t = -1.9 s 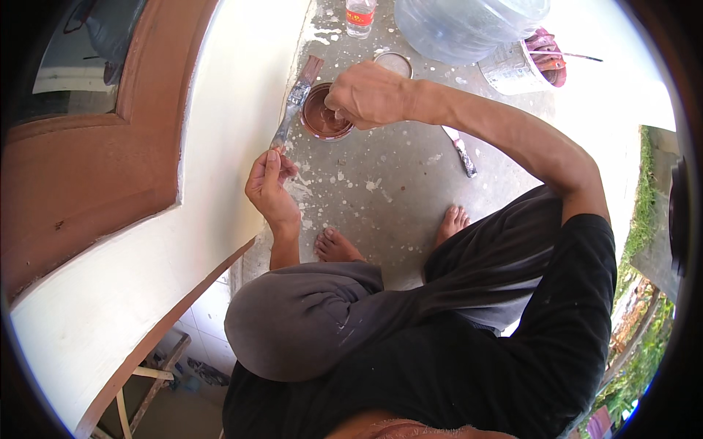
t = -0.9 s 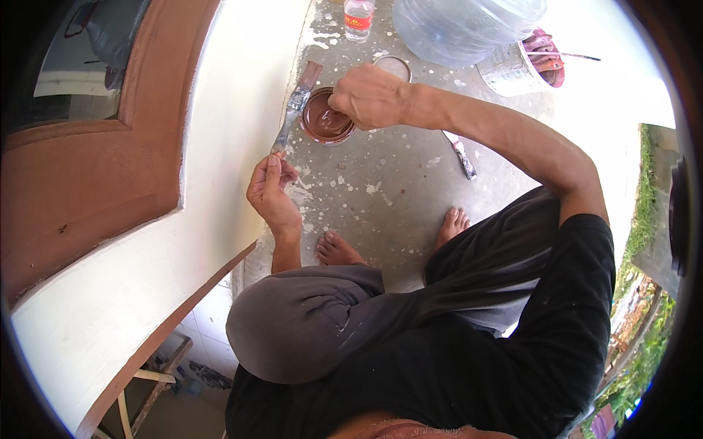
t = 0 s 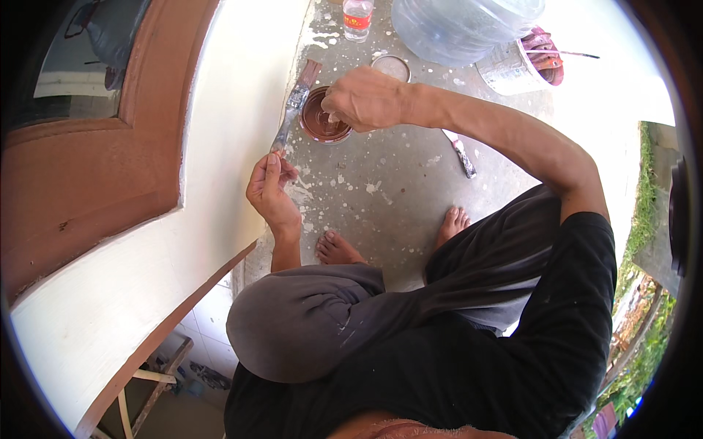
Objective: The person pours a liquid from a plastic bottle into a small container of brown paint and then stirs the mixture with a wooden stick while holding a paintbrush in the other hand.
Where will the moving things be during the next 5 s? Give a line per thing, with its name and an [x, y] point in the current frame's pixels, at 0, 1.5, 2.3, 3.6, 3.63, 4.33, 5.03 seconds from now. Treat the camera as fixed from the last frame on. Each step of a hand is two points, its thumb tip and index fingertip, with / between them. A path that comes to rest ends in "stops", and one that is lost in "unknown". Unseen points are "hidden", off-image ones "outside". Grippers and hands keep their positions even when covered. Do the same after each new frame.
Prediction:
paintbrush with brown bristles: [293, 106] [293, 106] [292, 103] [277, 113] [278, 113] [289, 114] [301, 110]
left hand: [271, 156]/[280, 150] [271, 158]/[280, 152] [264, 158]/[274, 152] [259, 165]/[269, 161] [260, 165]/[269, 161] [270, 165]/[278, 160] [279, 158]/[289, 152]
right hand: [342, 110]/[351, 107] [347, 112]/[352, 109] [348, 107]/[350, 99] [329, 114]/[335, 107] [330, 115]/[336, 108] [347, 104]/[349, 98] [347, 107]/[344, 104]

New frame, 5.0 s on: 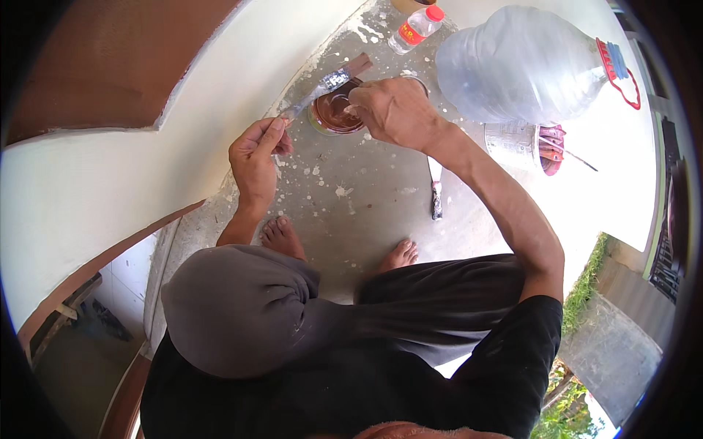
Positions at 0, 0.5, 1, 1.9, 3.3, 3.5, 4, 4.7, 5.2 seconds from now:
paintbrush with brown bristles: [324, 87] [321, 85] [320, 85] [320, 85] [317, 83] [317, 85] [317, 86] [315, 84] [310, 86]
left hand: [278, 123]/[289, 121] [274, 120]/[285, 118] [272, 121]/[283, 120] [273, 123]/[283, 120] [269, 124]/[279, 122] [269, 124]/[279, 121] [269, 124]/[279, 122] [268, 124]/[277, 122] [266, 128]/[273, 125]

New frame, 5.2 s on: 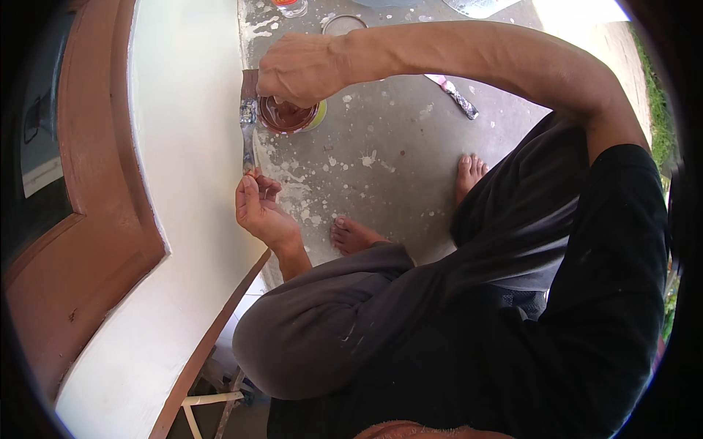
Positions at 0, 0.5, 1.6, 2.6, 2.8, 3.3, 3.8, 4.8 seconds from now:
paintbrush with brown bristles: [248, 121] [245, 147] [236, 125] [237, 129] [237, 126] [238, 127] [239, 128] [240, 133]

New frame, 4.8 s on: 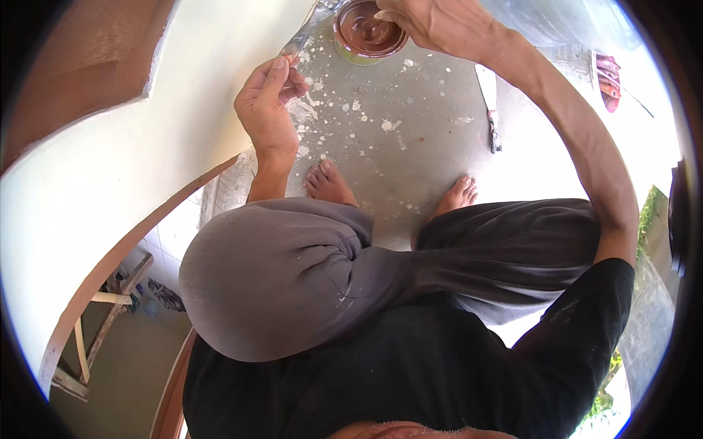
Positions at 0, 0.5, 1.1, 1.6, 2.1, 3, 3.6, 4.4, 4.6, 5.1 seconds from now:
wooden stirring stick: [380, 18] [367, 28] [371, 21] [370, 28] [374, 32] [379, 27] [378, 35] [378, 36] [383, 28] [363, 29]
left hand: [279, 61]/[293, 58] [275, 68]/[288, 64] [279, 68]/[293, 63] [276, 72]/[290, 68] [280, 69]/[294, 65] [279, 69]/[293, 66] [279, 70]/[291, 65] [277, 71]/[290, 66] stops
right hand: [404, 17]/[410, 18] [393, 19]/[400, 21] [395, 20]/[405, 23] [393, 25]/[398, 22] [396, 29]/[403, 28] [392, 20]/[403, 21] [391, 26]/[401, 24] [396, 29]/[403, 26] [393, 26]/[407, 21] [380, 26]/[385, 24]

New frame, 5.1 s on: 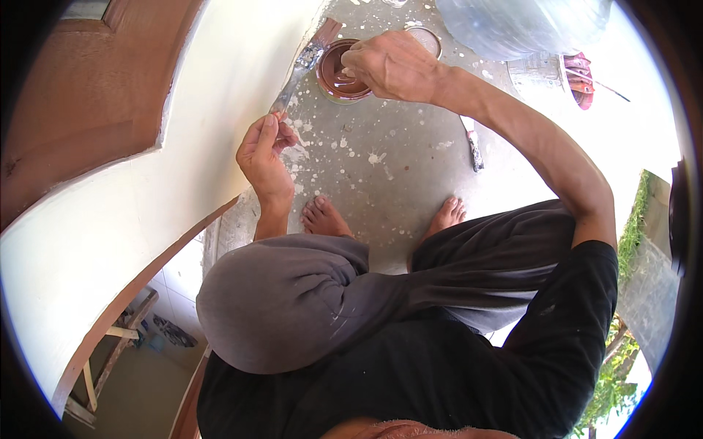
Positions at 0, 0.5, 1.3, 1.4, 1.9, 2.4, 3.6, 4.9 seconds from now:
paintbrush with brown bristles: [304, 64] [296, 68] [297, 66] [290, 65] [276, 59] [279, 67] [287, 70] [289, 71]
left hand: [268, 118]/[279, 112] [265, 123]/[275, 116] [263, 120]/[273, 114] [261, 119]/[271, 115] [248, 118]/[257, 114] [251, 122]/[261, 115] [257, 123]/[267, 117] [257, 124]/[268, 119]

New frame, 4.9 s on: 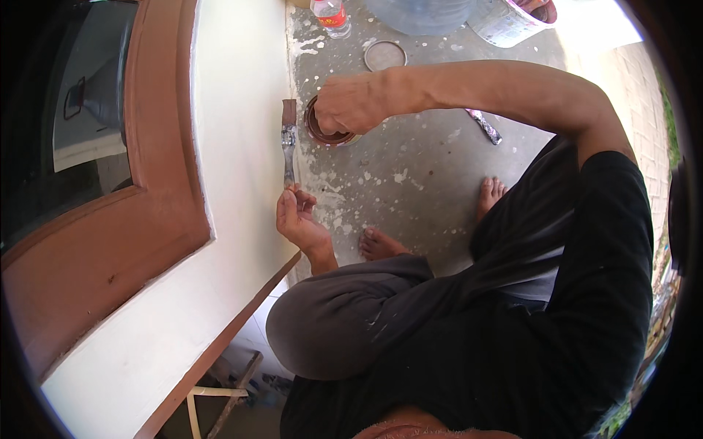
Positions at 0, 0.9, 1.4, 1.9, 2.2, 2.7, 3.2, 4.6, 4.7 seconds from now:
wooden stirring stick: hidden hidden hidden hidden hidden hidden hidden [327, 116] [313, 106]

